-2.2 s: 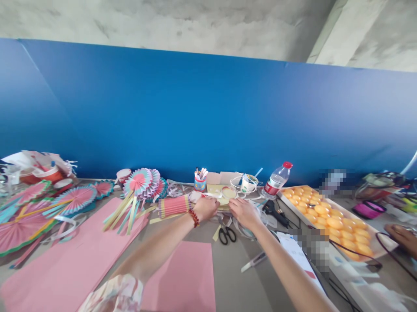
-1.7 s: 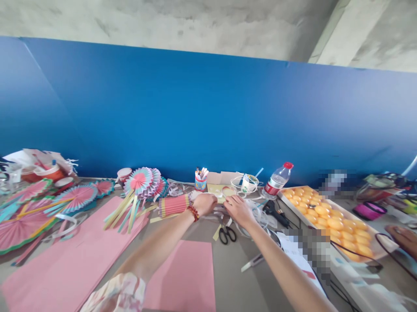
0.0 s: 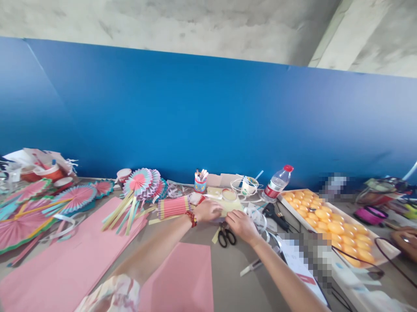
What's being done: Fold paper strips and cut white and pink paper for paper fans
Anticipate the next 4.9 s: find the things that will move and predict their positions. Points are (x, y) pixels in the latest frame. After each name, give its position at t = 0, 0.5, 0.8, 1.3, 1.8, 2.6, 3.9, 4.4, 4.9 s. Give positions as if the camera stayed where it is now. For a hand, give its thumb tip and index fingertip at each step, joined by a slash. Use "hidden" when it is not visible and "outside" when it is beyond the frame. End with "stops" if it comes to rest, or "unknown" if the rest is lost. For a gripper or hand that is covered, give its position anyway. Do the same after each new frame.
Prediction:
lavender paper sheet: (222, 220) (223, 220) (250, 198) (245, 178) (208, 218) (207, 243) (177, 296) (188, 268) (187, 269)
square pink paper sheet: (179, 279) (179, 279) (179, 279) (179, 279) (179, 280) (170, 287) (119, 242) stops
left hand: (220, 213)/(224, 211) (220, 215)/(223, 211) (218, 212)/(220, 206) (201, 216)/(206, 214) (179, 282)/(191, 253) (159, 309)/(165, 258) (174, 278)/(183, 265) (153, 296)/(165, 295) (155, 296)/(159, 302)
right hand: (228, 218)/(229, 223) (232, 222)/(231, 225) (274, 195)/(277, 196) (264, 181)/(267, 184) (222, 234)/(212, 226) (233, 247)/(226, 243) (196, 273)/(185, 262) (218, 293)/(207, 292) (215, 299)/(207, 299)

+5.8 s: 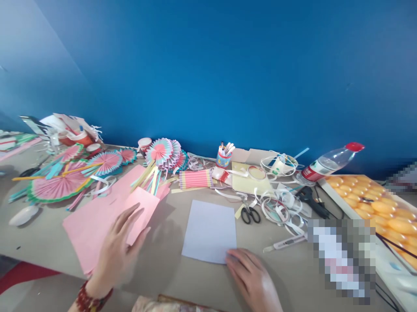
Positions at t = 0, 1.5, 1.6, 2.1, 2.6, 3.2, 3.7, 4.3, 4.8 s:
square pink paper sheet: (137, 214) (134, 231) stops
left hand: (148, 232)/(148, 214) (189, 248)/(188, 252) (188, 247)/(187, 251) (186, 243)/(182, 246) (184, 242)/(181, 246) (184, 242)/(180, 246) (182, 242)/(179, 240) (182, 242)/(181, 235) (182, 242)/(181, 235)
right hand: (238, 265)/(227, 262) (234, 263)/(226, 263) (233, 262)/(227, 265) (232, 254)/(234, 262) stops

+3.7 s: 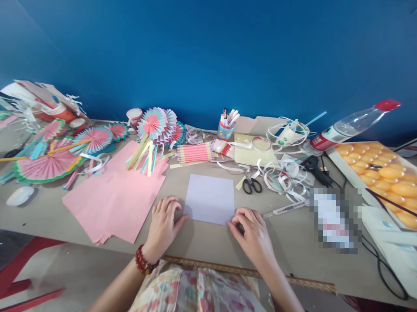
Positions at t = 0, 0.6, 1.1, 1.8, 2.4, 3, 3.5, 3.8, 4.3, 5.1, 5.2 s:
lavender paper sheet: (210, 199) (210, 199) (210, 199) (210, 199) (211, 198) (211, 198) (209, 200) (210, 200) (206, 200) (196, 199) (197, 199)
left hand: (184, 213)/(181, 211) (183, 213)/(182, 207) (183, 212)/(182, 206) (184, 213)/(183, 206) (206, 253)/(213, 224) (194, 251)/(199, 219) (202, 264)/(207, 221) (201, 258)/(206, 221) (194, 233)/(197, 232) (205, 220)/(213, 214) (203, 219)/(210, 214)
right hand: (231, 221)/(236, 228) (231, 221)/(236, 228) (232, 221)/(235, 227) (232, 226)/(213, 221) (228, 229)/(212, 223) (226, 228)/(211, 222) (258, 235)/(239, 226) (228, 228)/(221, 219) (215, 224)/(215, 228) (221, 229)/(213, 226) (224, 227)/(216, 225)

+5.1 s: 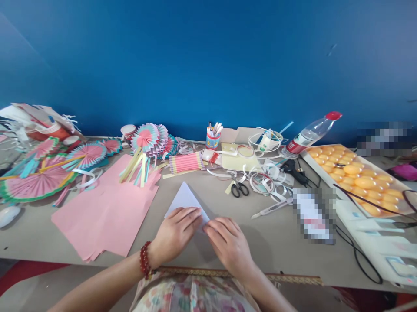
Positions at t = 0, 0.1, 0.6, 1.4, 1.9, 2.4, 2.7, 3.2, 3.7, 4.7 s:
lavender paper sheet: (187, 205) (189, 204) (197, 240) (196, 226) (200, 214) (199, 212) stops
left hand: (197, 225)/(204, 218) (194, 223)/(201, 218) (187, 206)/(187, 201) (186, 199)/(187, 201) (175, 235)/(182, 235) (188, 236)/(190, 237) (190, 230)/(189, 235) (183, 220)/(179, 226) (179, 219)/(175, 225) (178, 221)/(174, 226)
right hand: (211, 231)/(204, 229) (214, 228)/(207, 228) (227, 210)/(224, 205) (227, 207)/(221, 202) (224, 238)/(218, 240) (214, 237)/(212, 240) (213, 236)/(213, 239) (207, 225)/(209, 231) stops

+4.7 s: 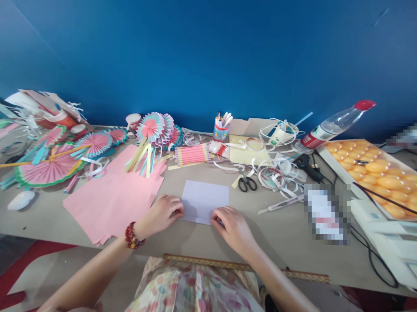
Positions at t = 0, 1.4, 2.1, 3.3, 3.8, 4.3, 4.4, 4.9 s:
left hand: (183, 212)/(179, 216) (182, 212)/(179, 217) (181, 213)/(192, 215) (186, 217)/(201, 221) (191, 230)/(198, 224) (201, 256)/(206, 223) (201, 263)/(206, 223) (184, 260)/(187, 222)
right hand: (214, 219)/(214, 223) (215, 221)/(215, 225) (215, 220)/(216, 224) (227, 223)/(225, 225) (216, 232)/(208, 224) (217, 238)/(207, 224) (216, 239)/(206, 224) (225, 245)/(218, 228)

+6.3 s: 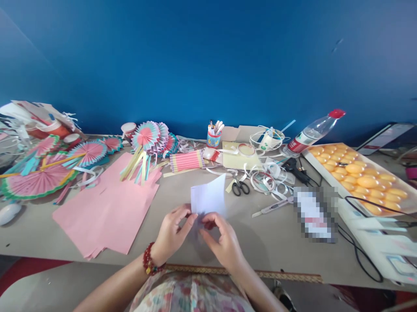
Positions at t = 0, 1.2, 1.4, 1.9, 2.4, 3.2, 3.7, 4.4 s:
lavender paper sheet: (208, 199) (201, 204) stops
left hand: (194, 214)/(195, 219) (187, 221)/(186, 223) (186, 219)/(185, 221) (185, 209)/(184, 214) (184, 210)/(183, 215) stops
right hand: (206, 228)/(206, 224) (212, 225)/(211, 227) (210, 222)/(210, 226) (211, 217)/(210, 220) (211, 215)/(210, 218) (210, 216)/(210, 218) (211, 216)/(210, 219) (214, 216)/(214, 219)

